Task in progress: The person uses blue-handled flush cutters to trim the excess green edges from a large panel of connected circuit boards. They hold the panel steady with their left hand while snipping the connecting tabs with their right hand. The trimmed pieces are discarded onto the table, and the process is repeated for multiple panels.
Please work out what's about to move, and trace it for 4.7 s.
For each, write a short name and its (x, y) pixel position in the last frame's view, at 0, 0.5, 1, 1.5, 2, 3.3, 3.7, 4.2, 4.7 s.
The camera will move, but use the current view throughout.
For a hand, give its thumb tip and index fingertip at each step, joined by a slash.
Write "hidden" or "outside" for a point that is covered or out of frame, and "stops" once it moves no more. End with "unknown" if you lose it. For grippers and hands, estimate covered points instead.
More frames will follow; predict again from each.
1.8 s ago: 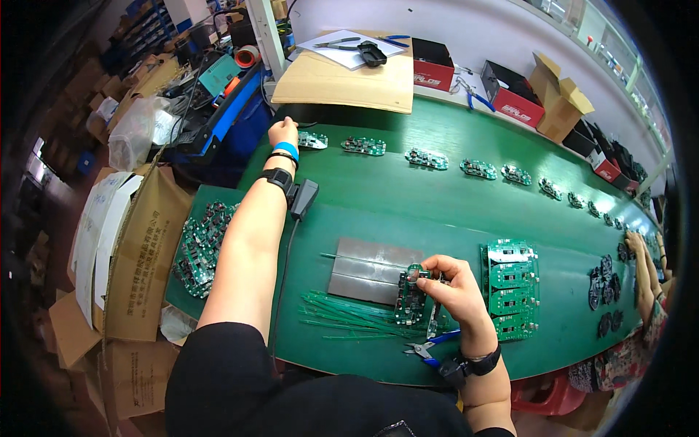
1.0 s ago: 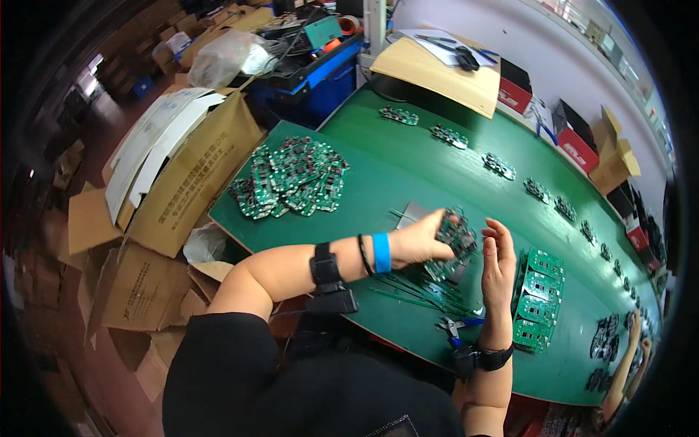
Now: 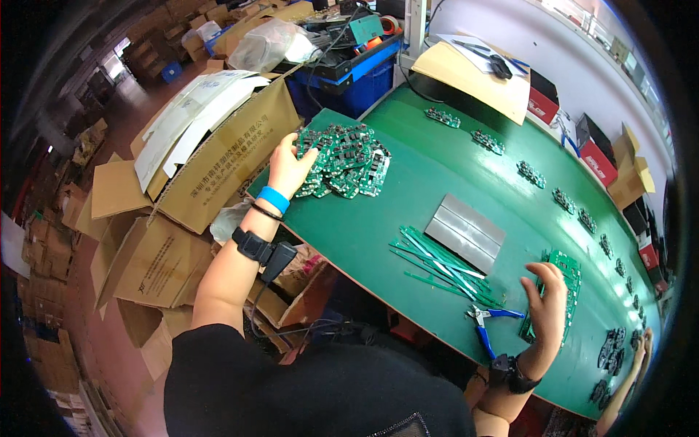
blue-handled flush cutters: (484, 321) (484, 321) (482, 324) (480, 327) (484, 260) (488, 258) (490, 255) (484, 256) (484, 253)
green four-board circuit panel: (561, 286) (557, 292) (502, 249) (435, 235) (443, 259) stops
left hand: (313, 151)/(295, 136) (302, 157)/(281, 131) (484, 251)/(496, 239) (406, 196)/(441, 212) (419, 224)/(447, 230) (426, 232)/(450, 230) stops
right hand: (526, 281)/(532, 269) (529, 315)/(571, 292) (466, 301)/(517, 260) (478, 350)/(502, 322) (485, 286)/(503, 252) (493, 283)/(505, 244) (494, 281)/(507, 246) (490, 281)/(502, 245) (490, 281)/(503, 242)

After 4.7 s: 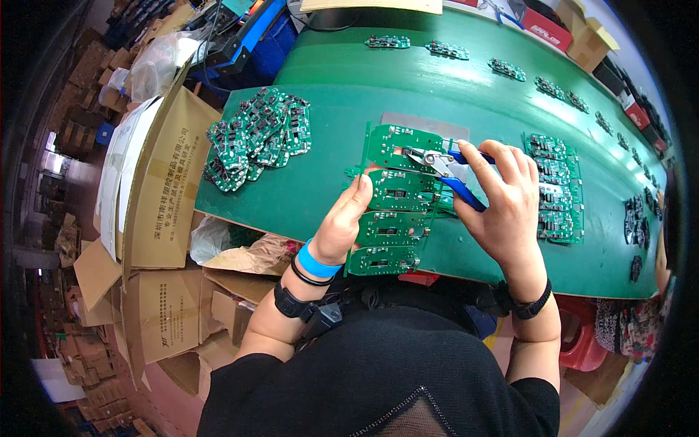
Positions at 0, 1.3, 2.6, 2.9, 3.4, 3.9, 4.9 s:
blue-handled flush cutters: (447, 166) (448, 167) (446, 188) (454, 183) (440, 184) (425, 185) (442, 184)
green four-board circuit panel: (398, 199) (399, 197) (370, 196) (381, 187) (386, 186) (386, 186) (367, 189)
left hand: (366, 172)/(399, 158) (366, 173)/(399, 156) (323, 163)/(380, 151) (325, 153)/(388, 154) (333, 156)/(389, 155) (338, 156)/(389, 154) (318, 157)/(376, 142)
right hand: (470, 194)/(464, 144) (469, 193)/(464, 146) (457, 211)/(460, 169) (468, 211)/(475, 164) unknown

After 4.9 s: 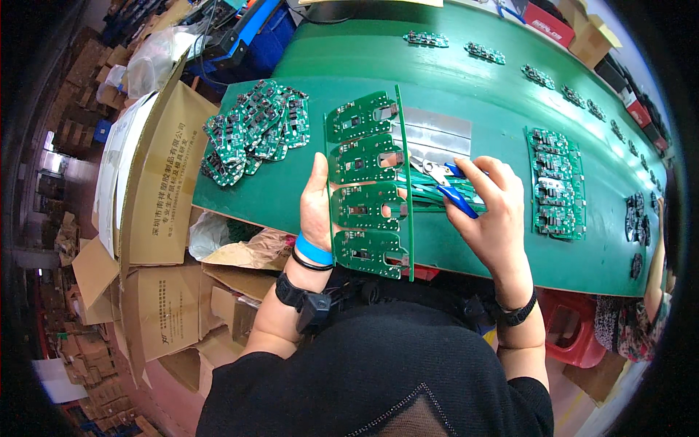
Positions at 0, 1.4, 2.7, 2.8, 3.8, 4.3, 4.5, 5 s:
blue-handled flush cutters: (444, 178) (435, 185) (414, 217) (413, 217) (414, 215) (449, 184) (447, 182) (468, 242)
green four-board circuit panel: (368, 184) (369, 165) (362, 147) (362, 148) (357, 145) (363, 185) (367, 188) (371, 193)
left hand: (318, 150)/(378, 135) (314, 133)/(374, 128) (309, 113)/(371, 108) (309, 113)/(372, 109) (301, 113)/(363, 107) (313, 148)/(373, 137) (320, 152)/(380, 141) (323, 151)/(387, 148)
right hand: (457, 201)/(463, 162) (454, 211)/(453, 169) (436, 243)/(427, 193) (436, 243)/(426, 193) (435, 236)/(423, 196) (458, 207)/(463, 168) (455, 205)/(459, 167) (479, 261)/(486, 220)

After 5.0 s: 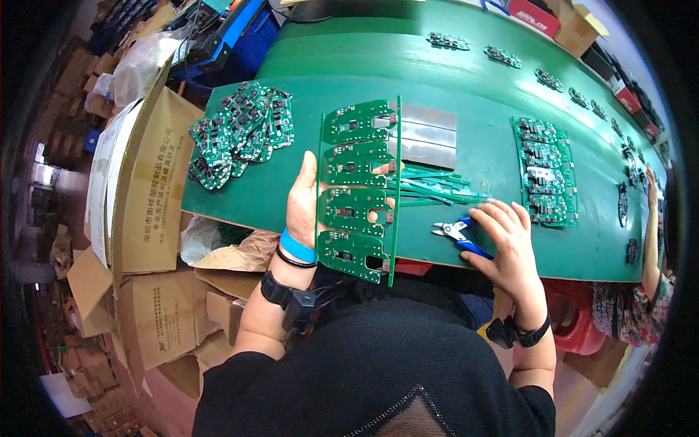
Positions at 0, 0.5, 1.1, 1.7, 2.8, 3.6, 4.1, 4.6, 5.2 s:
green four-board circuit panel: (359, 189) (388, 210) (404, 96) (422, 107) (409, 108) (421, 106) (411, 100) (409, 106) (411, 122)
thin green edge strip: hidden hidden hidden hidden hidden hidden hidden (416, 142) (422, 160)
left hand: (309, 149)/(373, 143) (335, 152)/(406, 159) (408, 92)/(417, 71) (420, 104)/(434, 90) (435, 79)/(426, 80) (437, 93)/(424, 84) (436, 75)/(421, 68) (437, 78)/(425, 84) (437, 87)/(429, 102)
right hand: (471, 252)/(476, 211) (435, 200)/(437, 192) (419, 191)/(420, 191) (437, 175)/(424, 158) (463, 153)/(464, 150) (447, 177)/(442, 158) (447, 176)/(442, 157) (465, 151)/(466, 149) (475, 160)/(471, 160)

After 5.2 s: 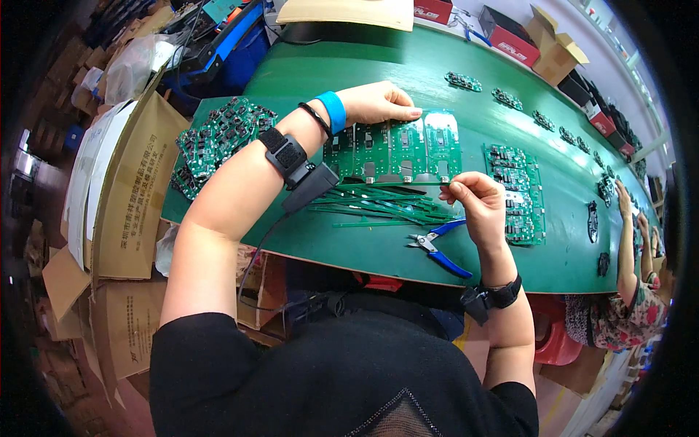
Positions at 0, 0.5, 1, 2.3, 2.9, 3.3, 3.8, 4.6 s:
green four-board circuit panel: (393, 147) (388, 131) (389, 133) hidden hidden hidden hidden hidden
small green circuit board: hidden hidden hidden (398, 41) (432, 57) (445, 67) stops
small green circuit board: hidden hidden hidden (370, 64) (406, 82) (372, 58) (390, 54) (390, 54)
small green circuit board: hidden hidden hidden (420, 106) (446, 149) (443, 147) (431, 93) (330, 48)
small green circuit board: hidden hidden hidden (438, 143) (462, 193) (460, 194) (455, 185) (426, 164)
left hand: (421, 116)/(411, 129) (414, 102)/(403, 114) (379, 130)/(383, 121) (377, 34)/(372, 37) (408, 53)/(395, 47) (353, 30)/(348, 43) (433, 105)/(437, 89) (430, 156)/(433, 145)
right hand: (452, 186)/(448, 186) (441, 179)/(436, 153) (422, 137)/(422, 125) (425, 103)/(427, 96) (451, 154)/(445, 148) (450, 155)/(444, 149) (462, 144)/(461, 132) (448, 145)/(439, 140)

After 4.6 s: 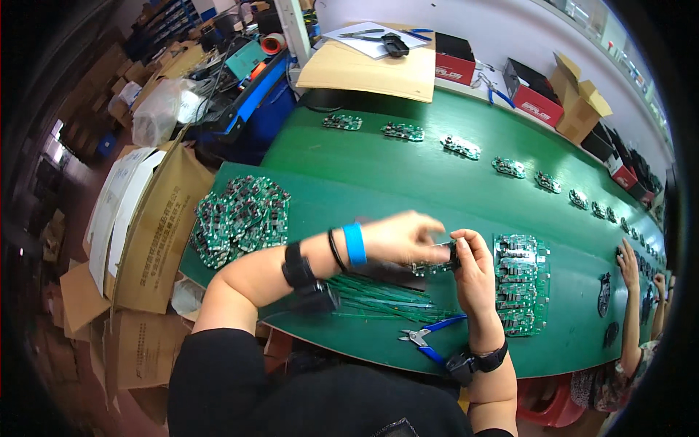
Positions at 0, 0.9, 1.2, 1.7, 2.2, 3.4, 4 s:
blue-handled flush cutters: (426, 338) (426, 338) (426, 338) (426, 338) (426, 338) (451, 331) (404, 291)
green four-board circuit panel: (520, 284) (520, 284) (520, 284) (512, 276) (533, 260) (345, 285) (359, 313)
small green circuit board: (435, 260) (259, 243) hidden hidden hidden hidden hidden
left hand: (439, 253)/(445, 238) (260, 256)/(264, 234) (254, 255)/(248, 241) (321, 287)/(324, 279) (377, 307)/(384, 302) (315, 249)/(361, 242) (334, 284)/(365, 270)
right hand: (459, 241)/(452, 235) (448, 267)/(451, 258) (503, 294)/(539, 255) (502, 298)/(533, 260) (536, 285)/(543, 265) (449, 346)/(459, 317) (417, 306)/(416, 268)

